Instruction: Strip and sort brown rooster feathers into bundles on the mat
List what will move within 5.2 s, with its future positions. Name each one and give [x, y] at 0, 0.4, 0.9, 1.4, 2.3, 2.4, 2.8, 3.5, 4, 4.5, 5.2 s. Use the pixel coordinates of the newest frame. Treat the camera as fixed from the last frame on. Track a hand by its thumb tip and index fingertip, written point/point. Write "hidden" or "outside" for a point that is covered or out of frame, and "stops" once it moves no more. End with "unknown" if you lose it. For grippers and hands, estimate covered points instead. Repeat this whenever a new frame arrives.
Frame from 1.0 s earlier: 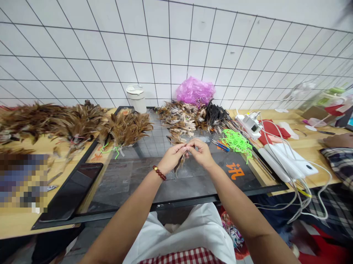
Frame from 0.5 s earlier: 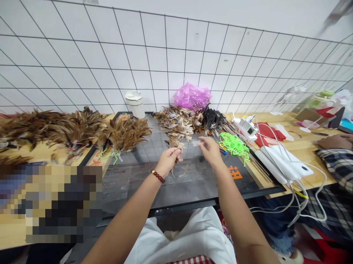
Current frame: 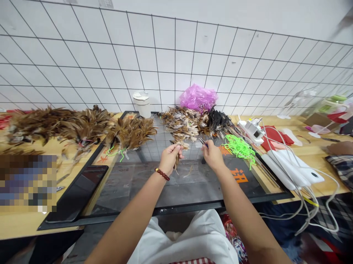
small bunch of brown rooster feathers: [177, 159] [176, 158] [179, 162] [180, 162] [177, 160] [175, 159] [175, 159] [183, 158] [184, 162] [185, 164] [182, 161]
blue thread snips: [204, 144] [186, 147] [188, 149] [188, 149] [210, 150] [210, 147] [214, 147] stops
left hand: [182, 145]/[183, 148] [179, 144]/[180, 146] [182, 146]/[182, 150] [184, 147]/[184, 152] [180, 144]/[180, 148] [178, 143]/[178, 147] [178, 144]/[178, 148] [184, 146]/[186, 147] [189, 149]/[190, 154] [193, 153]/[192, 159] [189, 149]/[190, 153]
right hand: [204, 147]/[203, 144] [187, 152]/[183, 148] [188, 153]/[184, 149] [188, 153]/[184, 151] [211, 150]/[212, 147] [206, 150]/[206, 146] [187, 164]/[189, 166] [184, 149]/[186, 152] [189, 153]/[184, 144] [191, 154]/[190, 153] [191, 148]/[188, 145]

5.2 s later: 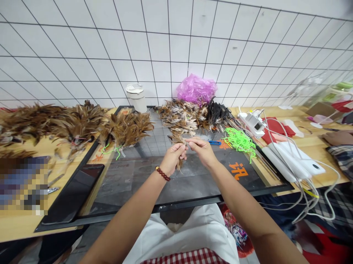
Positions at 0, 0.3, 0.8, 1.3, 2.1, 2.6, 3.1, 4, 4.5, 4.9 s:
small bunch of brown rooster feathers: [180, 158] [179, 157] [180, 157] [178, 157] [174, 157] [177, 156] [179, 155] [179, 155] [178, 157] [180, 165]
blue thread snips: [215, 143] [215, 143] [215, 143] [209, 146] [197, 152] [188, 148] [190, 147] [187, 147] [207, 144] [218, 148]
left hand: [187, 145]/[188, 149] [186, 144]/[187, 149] [185, 144]/[186, 149] [183, 143]/[184, 147] [178, 141]/[179, 144] [180, 142]/[182, 145] [183, 144]/[183, 148] [184, 145]/[185, 150] [184, 144]/[185, 148] [192, 151]/[190, 156]
right hand: [189, 144]/[186, 140] [189, 143]/[187, 139] [189, 143]/[186, 140] [207, 146]/[207, 142] [192, 145]/[188, 142] [186, 150]/[182, 143] [186, 150]/[182, 145] [187, 149]/[183, 150] [202, 145]/[202, 140] [191, 151]/[186, 144]

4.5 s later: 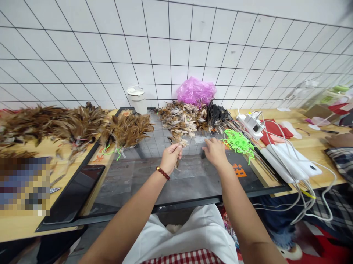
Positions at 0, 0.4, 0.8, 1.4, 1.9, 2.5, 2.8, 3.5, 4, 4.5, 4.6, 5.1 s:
small bunch of brown rooster feathers: [177, 158] [179, 166] [180, 168] [166, 153] [174, 144] [185, 149] [192, 148] [196, 144] [170, 154] [207, 136] [204, 141] [209, 142]
blue thread snips: [206, 145] [216, 150] [216, 150] [211, 148] [216, 146] stops
left hand: [183, 145]/[184, 150] [191, 153]/[189, 158] [192, 153]/[193, 157] [166, 137]/[168, 141] unknown
right hand: [201, 146]/[201, 142] [190, 153]/[185, 145] [189, 149]/[190, 153] [213, 149]/[214, 147] [185, 148]/[177, 138] [190, 153]/[189, 150] [201, 151]/[198, 150] [205, 152]/[204, 149] [177, 161]/[177, 165] [219, 139]/[216, 137] [215, 142]/[213, 141] unknown

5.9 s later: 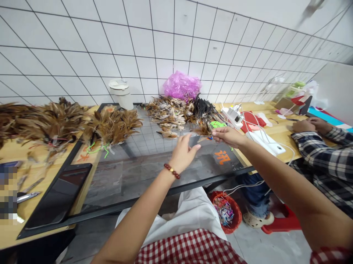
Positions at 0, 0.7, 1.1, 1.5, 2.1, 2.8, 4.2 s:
small bunch of brown rooster feathers: [205, 132] [197, 126] [193, 124] [187, 119] [162, 136] [167, 135] [174, 148]
left hand: [197, 147]/[193, 137] [178, 149]/[180, 143] [177, 150]/[179, 145] [168, 132]/[168, 131] [176, 147]/[185, 137] [170, 144]/[173, 147] [174, 138]/[177, 140]

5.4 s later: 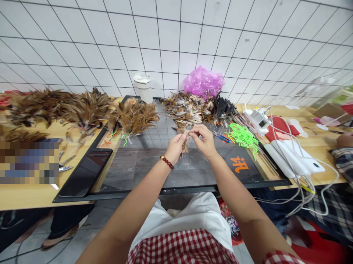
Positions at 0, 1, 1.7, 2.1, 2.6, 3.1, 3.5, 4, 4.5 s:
left hand: [188, 134]/[188, 140] [181, 130]/[181, 137] [193, 137]/[190, 143] [192, 137]/[193, 142] [191, 138]/[192, 144] [189, 137]/[189, 142] [186, 141]/[189, 143] [186, 134]/[185, 140] [185, 133]/[186, 139]
right hand: [191, 134]/[189, 133] [193, 134]/[193, 135] [190, 139]/[187, 135] [190, 137]/[191, 137] [191, 137]/[188, 137] [195, 130]/[196, 130] [189, 135]/[190, 137] [228, 140]/[227, 148] [268, 247]/[264, 242]

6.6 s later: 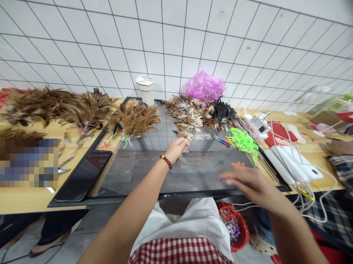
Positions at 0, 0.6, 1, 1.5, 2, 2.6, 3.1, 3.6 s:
small bunch of brown rooster feathers: [183, 151] [183, 148] [183, 149] [184, 148] [184, 150] [185, 154] [191, 152] [187, 152]
right hand: [229, 181]/[218, 176] [192, 140]/[185, 132] [191, 141]/[186, 130] [190, 141]/[186, 131] [190, 139]/[190, 142] [193, 141]/[188, 134] [195, 139]/[194, 141] [196, 134]/[192, 136]

